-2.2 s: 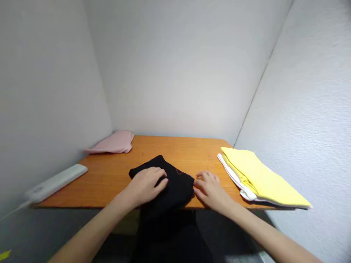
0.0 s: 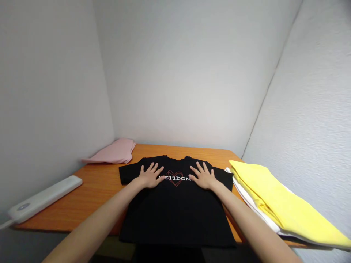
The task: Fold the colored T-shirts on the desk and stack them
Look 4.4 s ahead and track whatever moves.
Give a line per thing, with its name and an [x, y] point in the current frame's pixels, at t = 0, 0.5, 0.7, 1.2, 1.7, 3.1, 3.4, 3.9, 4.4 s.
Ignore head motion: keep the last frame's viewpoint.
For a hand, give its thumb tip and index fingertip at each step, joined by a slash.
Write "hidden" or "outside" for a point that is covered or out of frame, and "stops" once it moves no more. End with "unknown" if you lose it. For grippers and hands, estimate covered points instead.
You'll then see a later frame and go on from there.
black T-shirt with heart print: [177, 197] [177, 192] [177, 193] [179, 191] [179, 200] [157, 201] [167, 201] [162, 201] [160, 201]
left hand: [166, 175]/[164, 169] [172, 163]/[171, 157] [173, 163]/[172, 156] [201, 186]/[198, 178] [234, 246]/[227, 234] [134, 239]/[136, 236] [122, 220]/[122, 229] [135, 169]/[127, 171] [138, 158]/[135, 163]
right hand: [189, 175]/[191, 167] [181, 165]/[183, 159] unknown

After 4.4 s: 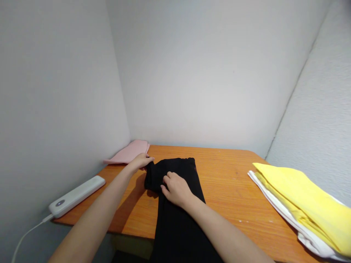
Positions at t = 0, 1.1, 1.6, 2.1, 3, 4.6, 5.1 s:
black T-shirt with heart print: [178, 205] [185, 213] [187, 221] [189, 226] [194, 198] hidden hidden
left hand: [154, 160]/[151, 165] [190, 200]/[191, 187] outside/[175, 213] [162, 246]/[177, 229] [191, 178]/[185, 174] [254, 191]/[243, 170] [148, 162]/[143, 162]
right hand: [163, 187]/[165, 187] [169, 175]/[167, 169] outside/[202, 220] [228, 255]/[210, 243] [212, 192]/[217, 193] unknown

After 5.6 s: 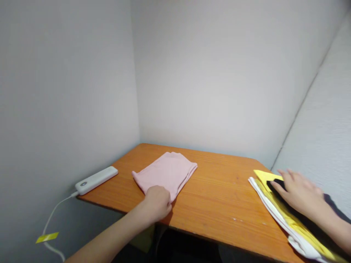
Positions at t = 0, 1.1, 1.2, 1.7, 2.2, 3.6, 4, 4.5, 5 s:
pink T-shirt: [166, 174] [165, 208] [162, 210] [186, 220] [204, 239] [158, 206] [184, 195] [187, 195] [187, 192]
left hand: [168, 201]/[164, 200] [190, 204]/[189, 210] [180, 200]/[179, 204] [136, 170]/[143, 165] [88, 142]/[99, 140] [111, 152]/[102, 136] [163, 153]/[162, 150] [170, 156]/[167, 152] [171, 154]/[168, 150]

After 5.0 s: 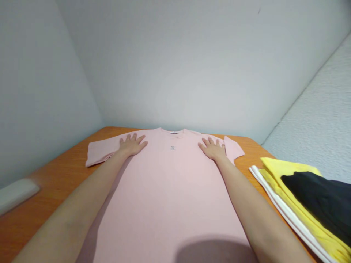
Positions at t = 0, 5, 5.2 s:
pink T-shirt: [171, 190] [171, 192] [162, 197]
left hand: [147, 142]/[144, 136] [64, 260]/[73, 260] [106, 174]/[108, 173]
right hand: [200, 144]/[204, 139] [162, 147]/[168, 139] [147, 152]/[158, 142]

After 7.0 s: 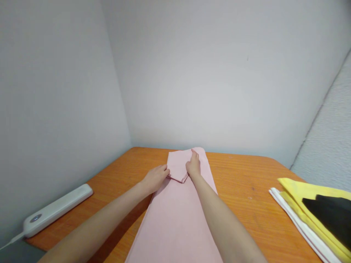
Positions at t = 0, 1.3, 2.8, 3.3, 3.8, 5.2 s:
pink T-shirt: [178, 203] [186, 225] outside hidden outside outside
left hand: [166, 176]/[170, 177] [175, 182]/[176, 171] outside unknown
right hand: [190, 161]/[189, 151] [189, 196]/[193, 179] unknown

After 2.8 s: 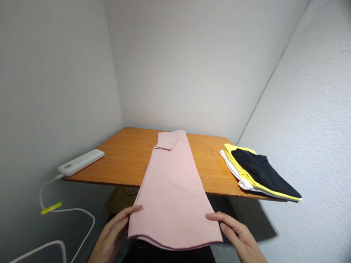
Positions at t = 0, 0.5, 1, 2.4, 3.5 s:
pink T-shirt: [174, 188] [174, 189] [180, 173] [179, 180] [253, 148]
left hand: [131, 217]/[137, 206] [122, 226]/[130, 219] [140, 164]/[143, 165] [166, 158]/[162, 155] [232, 119]/[224, 117]
right hand: [219, 226]/[211, 221] [234, 236]/[227, 225] [224, 173]/[222, 167] [184, 162]/[186, 153] [305, 147]/[319, 153]

